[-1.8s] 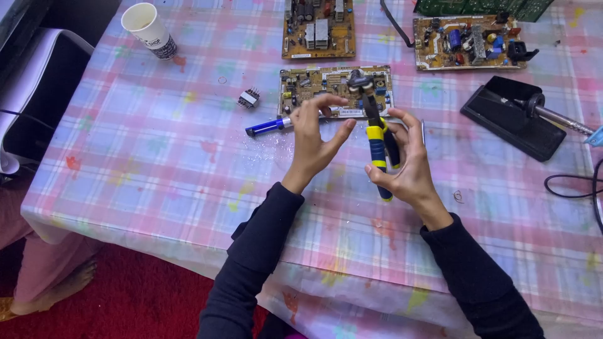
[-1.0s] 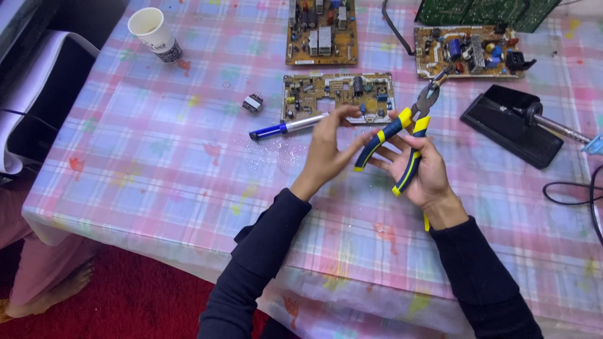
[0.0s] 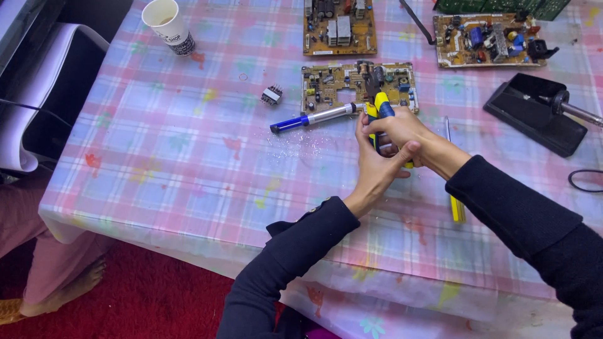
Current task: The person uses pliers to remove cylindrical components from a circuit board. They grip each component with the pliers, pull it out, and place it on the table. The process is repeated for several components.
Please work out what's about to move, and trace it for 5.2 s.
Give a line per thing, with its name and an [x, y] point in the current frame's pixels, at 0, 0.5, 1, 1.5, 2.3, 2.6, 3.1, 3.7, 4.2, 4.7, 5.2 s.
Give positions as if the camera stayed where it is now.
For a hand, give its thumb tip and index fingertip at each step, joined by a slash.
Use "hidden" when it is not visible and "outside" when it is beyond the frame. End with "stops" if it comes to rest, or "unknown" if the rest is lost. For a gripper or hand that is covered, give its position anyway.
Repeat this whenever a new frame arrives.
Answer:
yellow and blue pliers: [379, 106] [378, 110] [378, 113] [389, 102] [402, 114] [406, 113] [383, 121] [377, 122] [385, 114] [422, 97] [417, 122]
small copper coil component: [365, 69] [366, 76] [366, 79] [376, 63] [383, 73] [393, 72] [371, 90] [363, 90] [375, 77] [392, 63] [385, 91]
left hand: [419, 142]/[359, 111] [412, 144]/[360, 120] [411, 144]/[358, 124] [413, 144]/[356, 115] [441, 185]/[374, 118] [434, 177]/[372, 123] [429, 163]/[372, 129] [425, 160]/[367, 129] [427, 160]/[369, 122] [397, 117]/[367, 83] [389, 114]/[376, 101]
right hand: [363, 129]/[366, 126] [366, 134]/[369, 128] [367, 136]/[372, 132] [374, 120]/[369, 123] [389, 140]/[385, 132] [391, 134]/[391, 132] [368, 150]/[382, 151] [367, 150]/[378, 146] [372, 140]/[379, 141] [425, 125]/[432, 95] [423, 150]/[423, 139]

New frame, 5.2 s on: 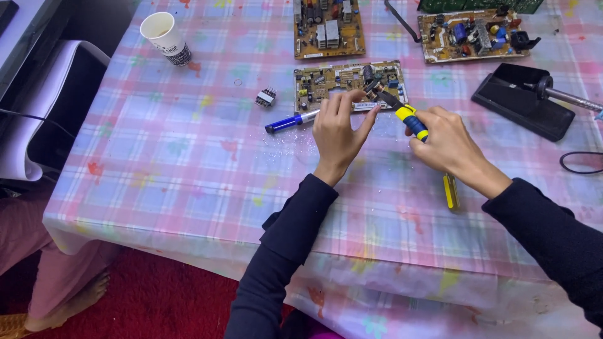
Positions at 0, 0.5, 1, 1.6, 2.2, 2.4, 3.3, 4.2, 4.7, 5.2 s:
yellow and blue pliers: [406, 114] [398, 121] [421, 118] [433, 135] [451, 139] [454, 143] [401, 109] [388, 124] [394, 122] [395, 83]
small copper coil component: [373, 87] [364, 95] [371, 106] [386, 124] [404, 137] [407, 139] [377, 71] [363, 89] [368, 88] [384, 35]
left hand: [377, 106]/[363, 95] [364, 107]/[353, 94] [363, 117]/[359, 99] [373, 127]/[379, 115] [392, 129]/[399, 136] [399, 132]/[407, 142] [370, 101]/[350, 87] [362, 100]/[340, 91] [364, 104]/[347, 89] [388, 112]/[356, 84]
right hand: [413, 141]/[413, 131] [401, 146]/[399, 129] [437, 150]/[408, 140] [455, 167]/[418, 147] [483, 172]/[448, 146] [496, 169]/[463, 149] [400, 149]/[387, 126] [390, 157]/[373, 135] [397, 152]/[377, 133] [389, 112]/[388, 90]

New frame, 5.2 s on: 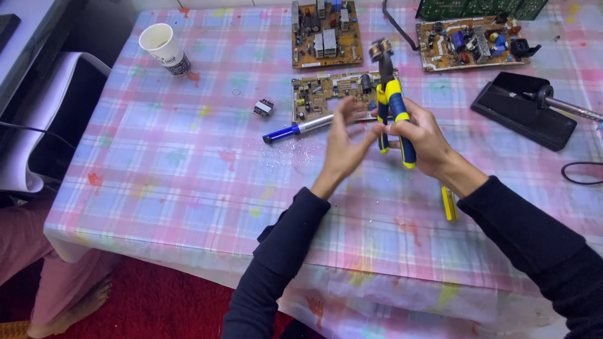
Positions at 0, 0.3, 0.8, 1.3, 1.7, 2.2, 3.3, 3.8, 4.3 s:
yellow and blue pliers: [390, 96] [383, 91] [380, 111] [371, 104] [364, 103] [372, 109] [367, 110] [362, 109] [362, 109]
small copper coil component: [379, 49] [374, 44] [360, 71] [349, 66] [344, 66] [354, 73] [352, 78] [346, 79] [345, 80]
left hand: [383, 125]/[352, 96] [422, 159]/[368, 106] [428, 172]/[377, 128] [416, 163]/[359, 120] [411, 157]/[354, 114] [414, 158]/[358, 118] [413, 152]/[357, 117] [400, 141]/[352, 120] [399, 141]/[354, 121]
right hand: [384, 125]/[383, 103] [373, 126]/[369, 112] [375, 146]/[373, 135] [372, 142]/[370, 131] [360, 138]/[361, 129] [365, 144]/[369, 135] [365, 146]/[369, 145] [364, 142]/[366, 143] [365, 143]/[366, 141]

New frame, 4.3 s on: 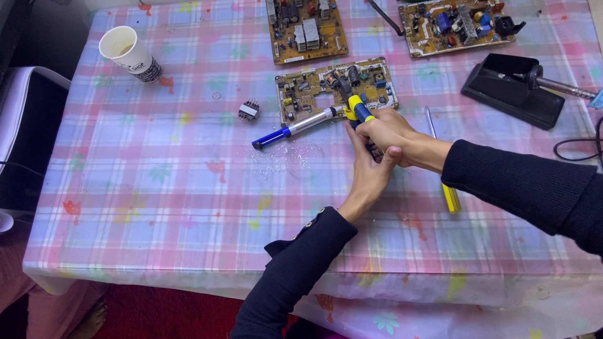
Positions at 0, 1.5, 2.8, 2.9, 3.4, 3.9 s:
yellow and blue pliers: [356, 107] [356, 110] [357, 104] [363, 98] [366, 115] [358, 114]
small copper coil component: [335, 77] [335, 77] [339, 71] [340, 64] [345, 83] [333, 85]
left hand: [403, 142]/[348, 120] [399, 145]/[346, 118] [404, 140]/[348, 120] [423, 151]/[356, 114] [396, 135]/[363, 117] [374, 122]/[361, 120]
right hand: [362, 141]/[362, 138] [360, 138]/[361, 134] [356, 136]/[359, 134] [364, 134]/[367, 132] [370, 119]/[367, 116] [369, 99]/[366, 105]

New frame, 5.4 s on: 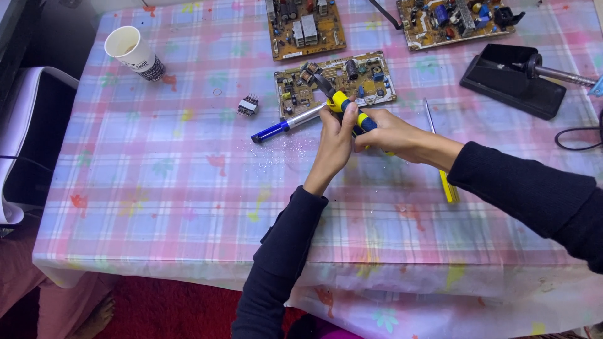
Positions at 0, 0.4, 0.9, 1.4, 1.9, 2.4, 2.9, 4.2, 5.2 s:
yellow and blue pliers: [340, 103] [343, 103] [346, 102] [354, 93] [351, 101] [348, 100] [344, 101] [343, 98] [387, 98]
small copper coil component: [311, 73] [315, 72] [318, 71] [336, 51] [331, 64] [329, 62] [324, 65] [323, 64] [362, 58]
left hand: [355, 102]/[343, 104] [357, 107]/[346, 104] [362, 107]/[348, 102] [395, 129]/[338, 87] [394, 128]/[340, 98] [390, 128]/[340, 99] [382, 122]/[336, 102] [379, 118]/[336, 100] [349, 101]/[326, 83]
right hand: [346, 150]/[350, 139] [344, 147]/[352, 132] [348, 143]/[354, 133] [359, 138]/[361, 144] [354, 134]/[355, 141] [352, 132]/[357, 141] [347, 129]/[354, 138] [347, 129]/[351, 134] [386, 134]/[387, 111]

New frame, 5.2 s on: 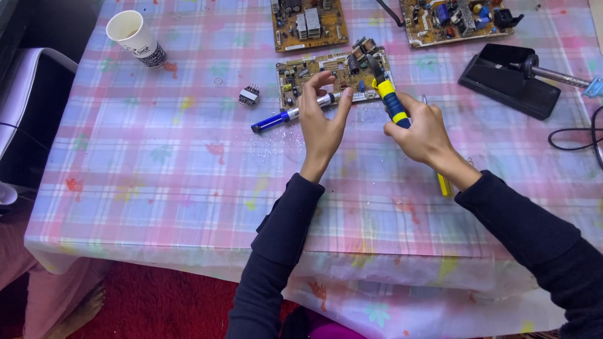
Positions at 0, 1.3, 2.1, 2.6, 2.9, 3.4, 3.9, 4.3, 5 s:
yellow and blue pliers: [387, 91] [385, 104] [382, 106] [380, 106] [379, 107] [374, 93] [421, 78] [440, 73] [442, 75]
small copper coil component: [365, 50] [347, 77] [343, 80] [348, 80] [349, 76] [356, 78] [345, 92] [349, 91] [351, 93]
left hand: [350, 91]/[329, 73] [349, 91]/[328, 77] [344, 94]/[326, 84] [343, 90]/[335, 86] [346, 91]/[337, 88] [355, 94]/[340, 74] [343, 95]/[335, 86] [348, 106]/[345, 95] [360, 97]/[341, 79]
right hand: [385, 127]/[387, 104] [387, 131]/[397, 91] [386, 136]/[381, 116] [389, 143]/[375, 112] [385, 150]/[363, 112] [374, 141]/[372, 123] [407, 124]/[395, 86] [420, 120]/[410, 82] [419, 121]/[411, 82]

